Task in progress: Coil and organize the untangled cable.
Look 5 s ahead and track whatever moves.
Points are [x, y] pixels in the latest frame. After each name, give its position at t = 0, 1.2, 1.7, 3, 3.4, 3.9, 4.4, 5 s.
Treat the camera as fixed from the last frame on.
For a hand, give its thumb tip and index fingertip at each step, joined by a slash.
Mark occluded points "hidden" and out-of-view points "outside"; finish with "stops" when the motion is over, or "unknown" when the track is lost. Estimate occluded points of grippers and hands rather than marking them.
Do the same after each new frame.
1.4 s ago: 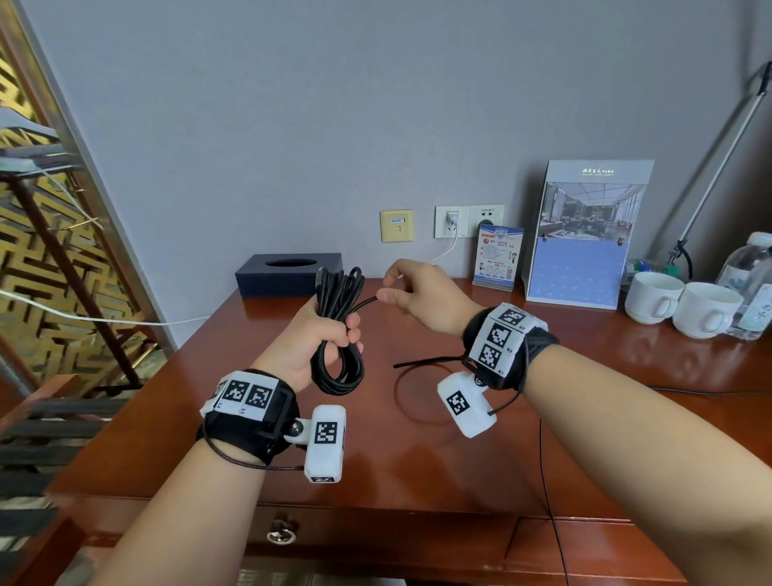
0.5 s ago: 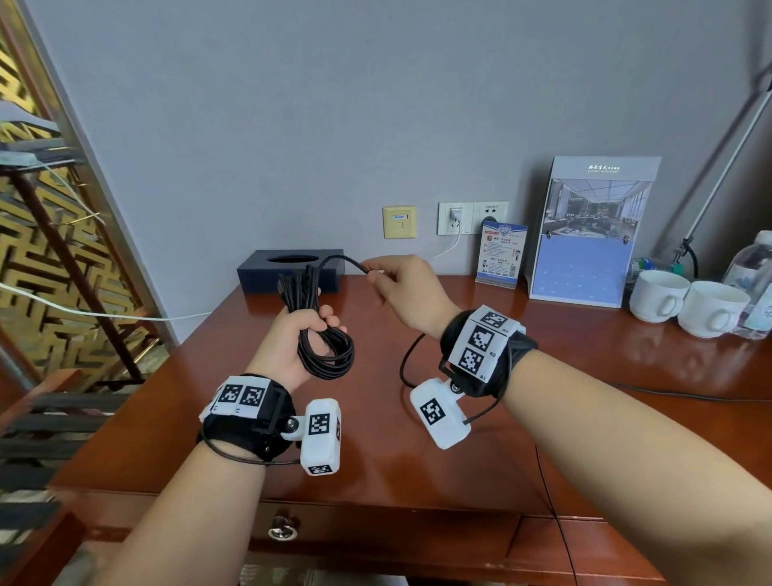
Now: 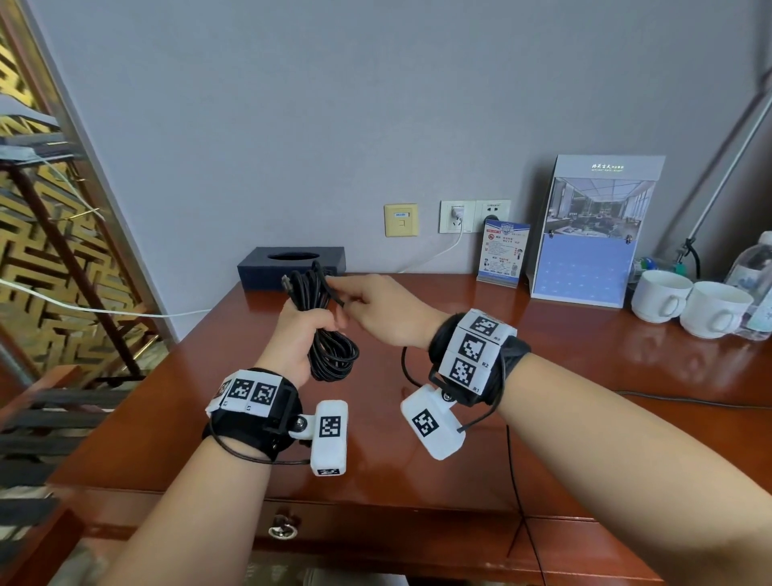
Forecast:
black coiled cable: [321, 324] [312, 333] [306, 331] [302, 318] [330, 330] [339, 334] [345, 343] [350, 346]
left hand: [336, 330]/[338, 311] [336, 312]/[340, 318] [327, 311]/[320, 320] [309, 318]/[311, 291] [343, 336]/[351, 309] [355, 342]/[370, 313] [370, 353]/[376, 320] [374, 362]/[384, 326]
right hand: [354, 301]/[320, 287] [336, 340]/[320, 350] [330, 348]/[310, 347] [372, 320]/[371, 318] [360, 325]/[370, 305] [364, 339]/[372, 298] [360, 339]/[382, 311] [369, 321]/[385, 306]

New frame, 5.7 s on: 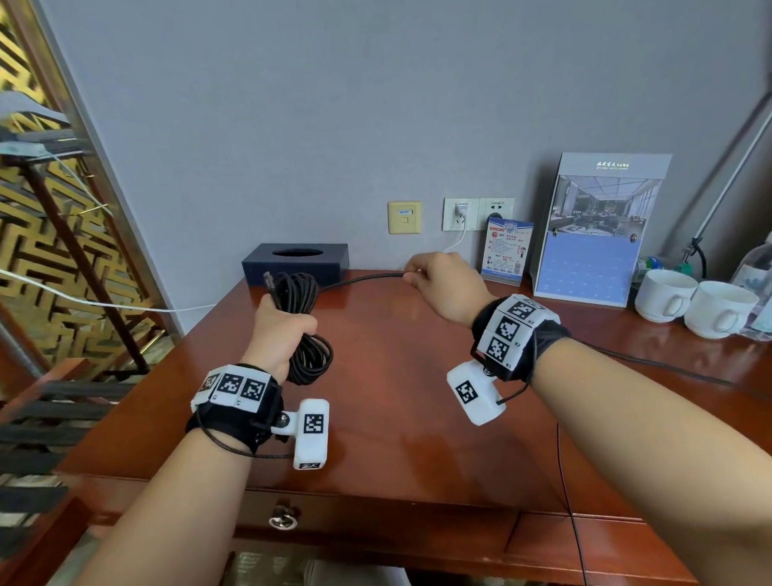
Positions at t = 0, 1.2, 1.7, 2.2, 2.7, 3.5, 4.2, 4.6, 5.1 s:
black coiled cable: [300, 327] [322, 318] [317, 325] [236, 316] [276, 309] [340, 321] [330, 321] [293, 314] [325, 319]
left hand: [311, 328]/[299, 300] [341, 292]/[340, 291] [333, 314]/[312, 302] [246, 308]/[227, 303] [285, 308]/[274, 282] [351, 329]/[365, 296] [342, 326]/[343, 298] [301, 312]/[280, 287] [336, 317]/[324, 293]
right hand: [407, 273]/[404, 278] [362, 314]/[322, 318] [344, 333]/[336, 352] [365, 338]/[352, 346] [368, 291]/[366, 297] [360, 289]/[372, 267] [376, 293]/[388, 289] [398, 278]/[383, 285] [377, 276]/[348, 280]

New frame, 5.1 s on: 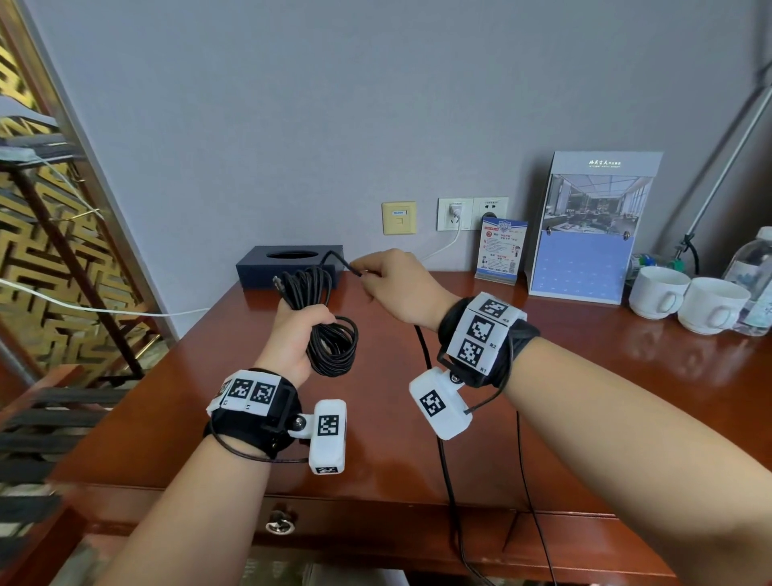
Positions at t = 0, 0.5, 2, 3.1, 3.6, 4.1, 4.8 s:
black coiled cable: [320, 321] [318, 320] [298, 320] [289, 316] [195, 330] [267, 324] [349, 332]
left hand: [330, 320]/[318, 295] [326, 294]/[325, 294] [312, 307]/[299, 304] [298, 301]/[293, 304] [197, 317]/[189, 324] [275, 307]/[266, 304] [362, 327]/[363, 306]
right hand: [371, 278]/[342, 282] [357, 308]/[331, 321] [331, 340]/[306, 335] [334, 338]/[312, 332] [375, 332]/[355, 333] [367, 308]/[382, 302] [354, 295]/[371, 289]

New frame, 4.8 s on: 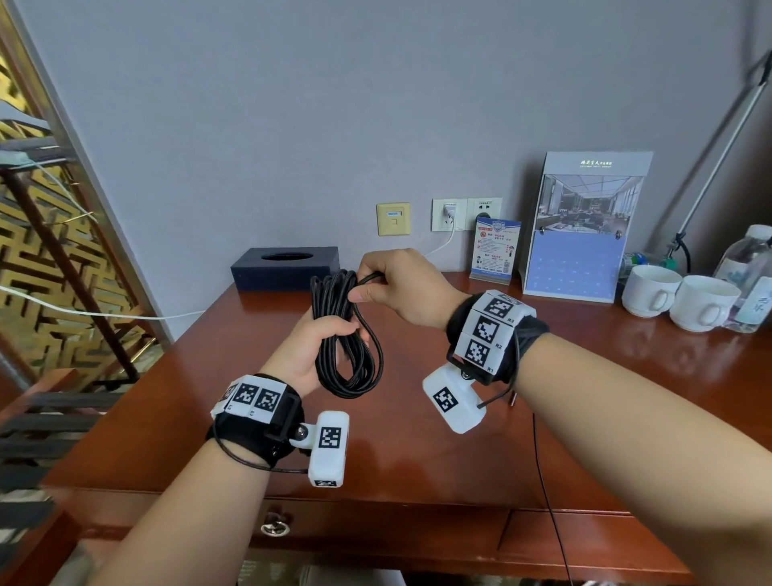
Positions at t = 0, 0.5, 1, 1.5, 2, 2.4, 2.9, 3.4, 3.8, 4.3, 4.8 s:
black coiled cable: [343, 333] [345, 335] [339, 336] [315, 333] [323, 328] [324, 331] [277, 324] [275, 321] [303, 329] [309, 328] [337, 318]
left hand: [355, 328]/[357, 307] [357, 330]/[369, 308] [353, 334]/[354, 309] [323, 329]/[307, 309] [323, 288]/[327, 299] [333, 289]/[332, 294] [283, 314]/[270, 313] [285, 296]/[281, 306] [314, 294]/[305, 296] [306, 281]/[324, 299] [349, 284]/[338, 282]
right hand: [348, 296]/[364, 290] [368, 283]/[367, 285] [373, 289]/[377, 286] [386, 276]/[368, 277] [358, 308]/[338, 324] [351, 330]/[341, 343] [357, 340]/[337, 346] [354, 335]/[364, 343] [342, 361]/[328, 358] [332, 313]/[337, 310] [337, 327]/[339, 312]

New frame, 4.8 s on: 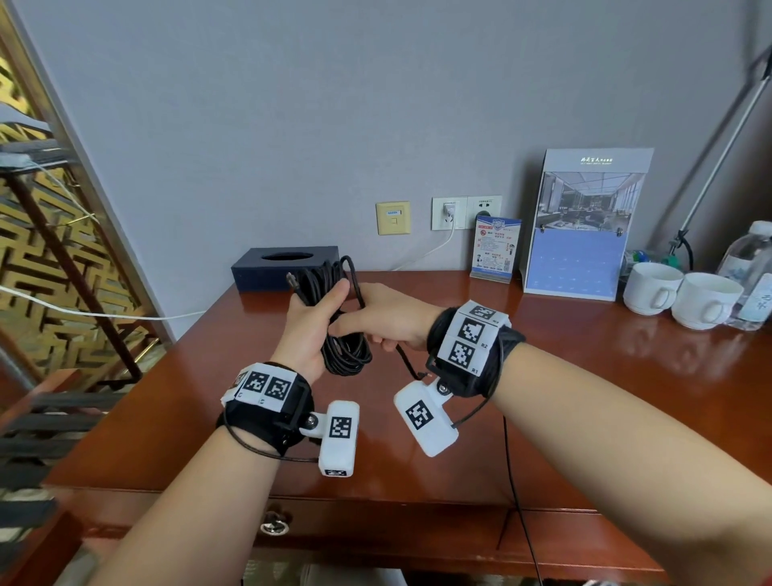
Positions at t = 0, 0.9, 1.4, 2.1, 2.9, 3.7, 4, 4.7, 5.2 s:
black coiled cable: [334, 318] [368, 309] [350, 313] [344, 311] [347, 330] [339, 329] [353, 339] [372, 340] [371, 332]
left hand: [347, 283]/[336, 282] [380, 280]/[388, 284] [362, 304]/[358, 298] [352, 278]/[358, 288] [366, 298]/[348, 302] [358, 303]/[362, 303] [379, 318]/[382, 298] [398, 329]/[398, 325] [388, 340]/[386, 322]
right hand: [334, 327]/[336, 312] [362, 327]/[360, 312] [395, 273]/[385, 275] [392, 279]/[367, 276] [382, 332]/[385, 343] [353, 335]/[354, 323] [384, 326]/[326, 274] [402, 304]/[371, 296] [391, 315]/[359, 279]

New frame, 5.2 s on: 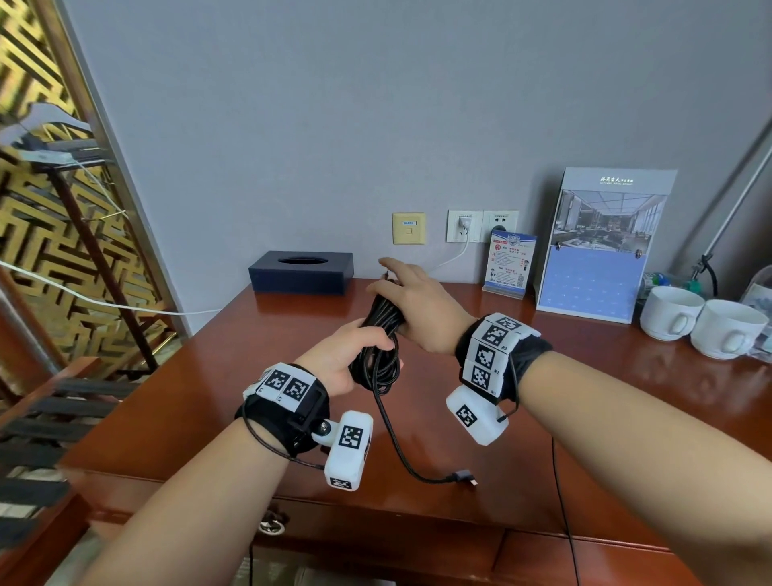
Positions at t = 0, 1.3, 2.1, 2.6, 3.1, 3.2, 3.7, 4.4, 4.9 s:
black coiled cable: [378, 340] [361, 342] [361, 346] [364, 344] [378, 347] [381, 349] [382, 329] [339, 311] [342, 320]
left hand: [393, 348]/[393, 331] [385, 352]/[385, 331] [381, 351]/[379, 336] [389, 339]/[382, 325] [394, 365]/[393, 349] [396, 369]/[397, 350] [390, 340]/[398, 317] [350, 296]/[350, 311] [361, 302]/[352, 316]
right hand: [398, 325]/[369, 287] [360, 300]/[353, 313] [364, 294]/[366, 306] [357, 281]/[353, 291] [371, 280]/[371, 286] [383, 279]/[379, 285] [421, 288]/[397, 299] [392, 318]/[379, 316] [381, 309]/[363, 314]

